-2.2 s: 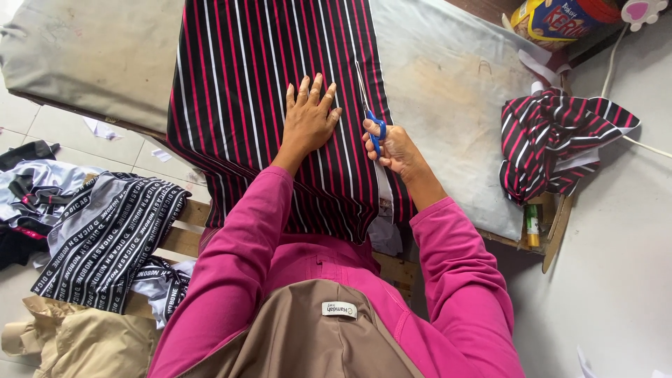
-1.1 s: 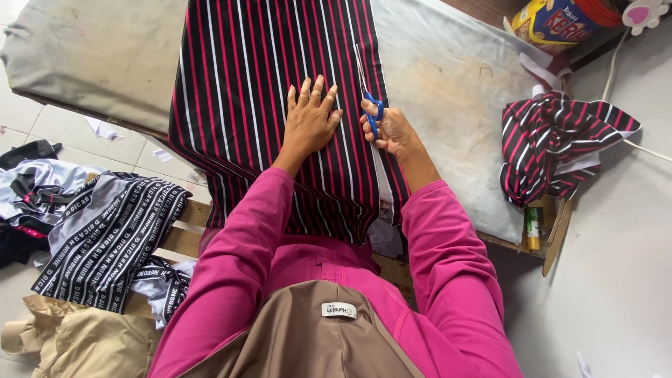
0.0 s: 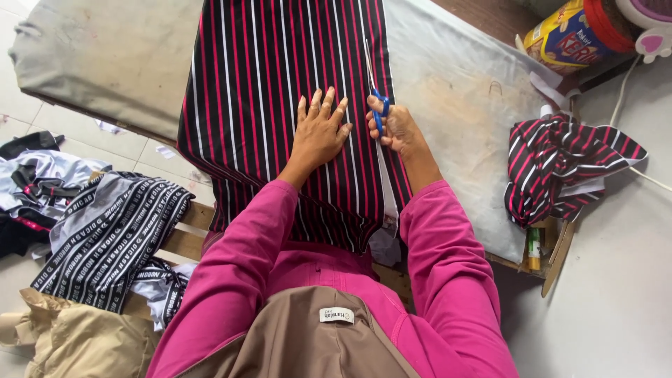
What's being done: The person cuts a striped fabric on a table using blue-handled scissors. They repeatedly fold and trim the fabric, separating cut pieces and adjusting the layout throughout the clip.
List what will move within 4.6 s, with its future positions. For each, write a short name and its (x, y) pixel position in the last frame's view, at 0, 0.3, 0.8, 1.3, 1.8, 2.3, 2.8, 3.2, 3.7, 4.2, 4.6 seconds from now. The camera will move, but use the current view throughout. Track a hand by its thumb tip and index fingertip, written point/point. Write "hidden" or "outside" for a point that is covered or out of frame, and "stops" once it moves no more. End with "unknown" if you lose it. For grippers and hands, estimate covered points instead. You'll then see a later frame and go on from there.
blue-handled scissors: (374, 92) (375, 84) (375, 85) (374, 77) (447, 98) (479, 109) stops
large black, red and white striped fabric: (289, 113) (289, 113) (289, 113) (289, 113) (289, 113) (300, 99) (304, 113) (321, 147) (321, 137) (321, 126) (321, 123)
left hand: (351, 126)/(347, 100) (351, 126)/(347, 100) (352, 127)/(348, 101) (352, 127)/(348, 102) (352, 127)/(348, 101) (242, 96)/(207, 72) (211, 113)/(201, 109) (220, 206)/(221, 181) (239, 69)/(235, 61) (374, 80)/(371, 58) (353, 15)/(348, 3)
right hand: (369, 94)/(368, 115) (371, 82)/(366, 108) (370, 86)/(370, 107) (367, 78)/(368, 99) (435, 124)/(446, 118) (368, 166)/(385, 165) (387, 178)/(397, 175) (415, 245)/(425, 229) (416, 121)/(418, 118) (403, 98)/(409, 96) (398, 100)/(407, 98)

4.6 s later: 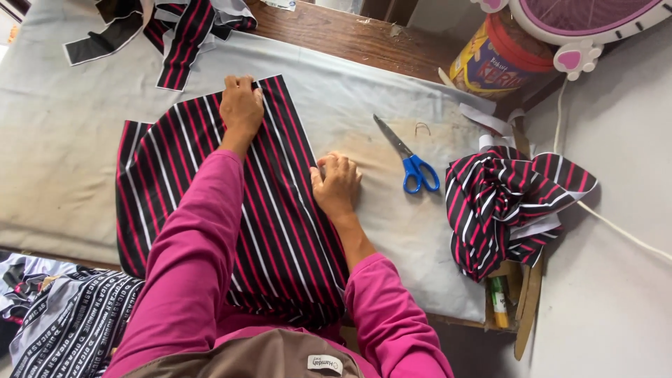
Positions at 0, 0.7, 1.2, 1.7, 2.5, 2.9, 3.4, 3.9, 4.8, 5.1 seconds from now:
blue-handled scissors: (408, 158) (408, 158) (408, 158) (408, 158) (408, 158) (407, 161) (350, 249) (317, 252) (303, 233) (297, 224)
large black, red and white striped fabric: (242, 205) (222, 216) (191, 240) (199, 242) (199, 233) stops
left hand: (260, 91)/(252, 81) (288, 177)/(285, 150) (222, 191)/(207, 162) (230, 191)/(217, 161) stops
right hand: (312, 170)/(321, 166) (287, 206)/(299, 176) (306, 267)/(316, 232) (312, 268)/(320, 234) (381, 200)/(403, 187) (409, 187)/(421, 181) (353, 270)/(350, 273) (316, 264)/(314, 281) (298, 246)/(301, 261) (292, 236)/(297, 253)

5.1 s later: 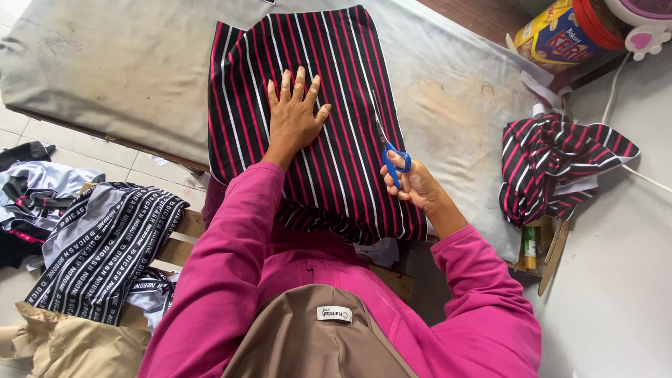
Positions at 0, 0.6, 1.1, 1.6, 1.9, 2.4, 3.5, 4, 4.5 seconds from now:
blue-handled scissors: (386, 145) (383, 132) (383, 121) (380, 115) (378, 108) (374, 97) (369, 74) (366, 65) (362, 56)
right hand: (389, 152)/(383, 171) (385, 137)/(379, 158) (383, 125)/(376, 149) (380, 117)/(375, 139) (377, 113)/(376, 133) (371, 101)/(371, 121) (366, 78)/(368, 99) (361, 68)/(365, 90) (356, 58)/(360, 81)

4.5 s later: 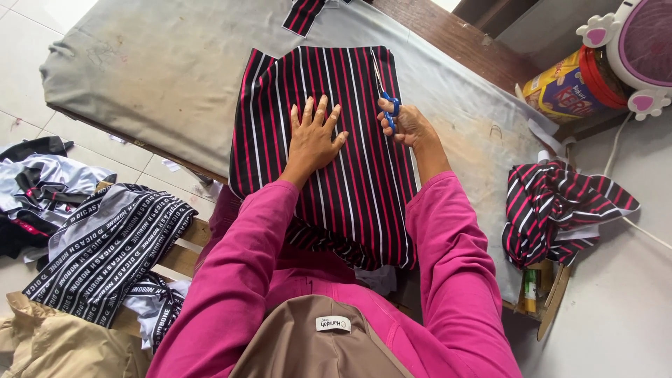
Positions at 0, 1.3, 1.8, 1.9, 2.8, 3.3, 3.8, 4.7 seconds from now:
blue-handled scissors: (383, 93) (476, 132) stops
long narrow striped fabric strip: hidden (403, 151) (408, 171) (420, 140) (372, 132) (359, 17) (353, 19) (353, 19)
left hand: (347, 133)/(339, 108) (351, 136)/(349, 117) (421, 119)/(418, 122) (426, 68)/(426, 83) (382, 153)/(383, 147) outside (318, 141)/(308, 116) (333, 69)/(318, 46)
right hand: (379, 95)/(380, 115) (455, 147)/(474, 138) (467, 146)/(478, 139) (467, 144)/(477, 139) (448, 147)/(455, 142) (452, 143)/(456, 140) (407, 151)/(422, 136) (370, 70)/(384, 51)

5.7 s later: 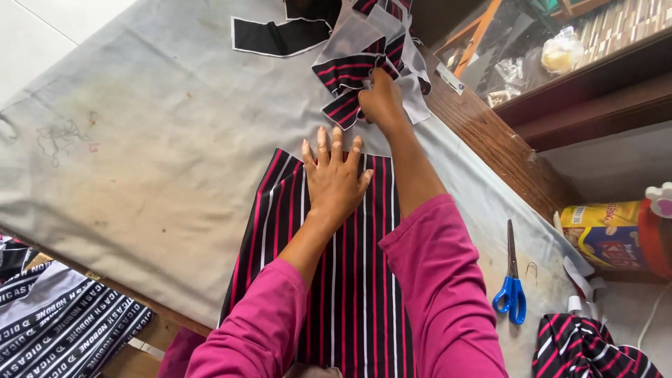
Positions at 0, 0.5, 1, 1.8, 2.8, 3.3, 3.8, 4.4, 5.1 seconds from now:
blue-handled scissors: (512, 276) (512, 276) (512, 276) (512, 276) (512, 276) (512, 276) (512, 276) (515, 277) outside
large black, red and white striped fabric: (331, 262) (331, 262) (332, 278) (343, 347) (363, 251) (397, 325) (399, 334) (402, 368) (402, 368)
long narrow striped fabric strip: (404, 76) (380, 64) (380, 64) (380, 64) hidden hidden hidden hidden hidden
bunch of striped fabric scraps: (352, 78) (344, 57) (344, 57) (344, 57) hidden hidden hidden hidden hidden
left hand: (371, 171)/(358, 138) (371, 177)/(361, 143) (297, 257)/(260, 218) outside (243, 275)/(224, 253) (277, 338)/(264, 320) (271, 367)/(253, 339) outside/(427, 361) outside/(449, 348)
right hand: (364, 87)/(370, 77) (397, 207)/(422, 185) (424, 226)/(424, 229) outside/(403, 358) (427, 336)/(438, 342) (522, 358)/(520, 362) (474, 354)/(481, 357) (509, 301)/(521, 296) outside

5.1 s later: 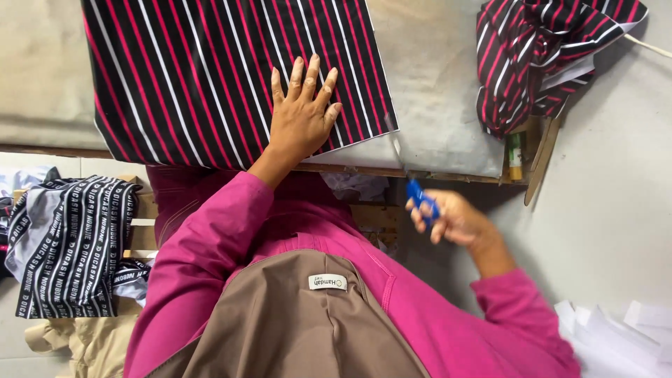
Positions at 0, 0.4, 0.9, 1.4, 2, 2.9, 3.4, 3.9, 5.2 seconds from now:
blue-handled scissors: (411, 181) (387, 197) (387, 184) (388, 178) (385, 170) (380, 156) (377, 150) (373, 139) (364, 109)
right hand: (423, 210)/(410, 205) (397, 223)/(384, 228) (390, 209)/(386, 216) (392, 201)/(388, 210) (388, 192)/(386, 203) (380, 175)/(382, 188) (377, 167)/(379, 182) (374, 156)/(375, 171) (365, 118)/(363, 141)

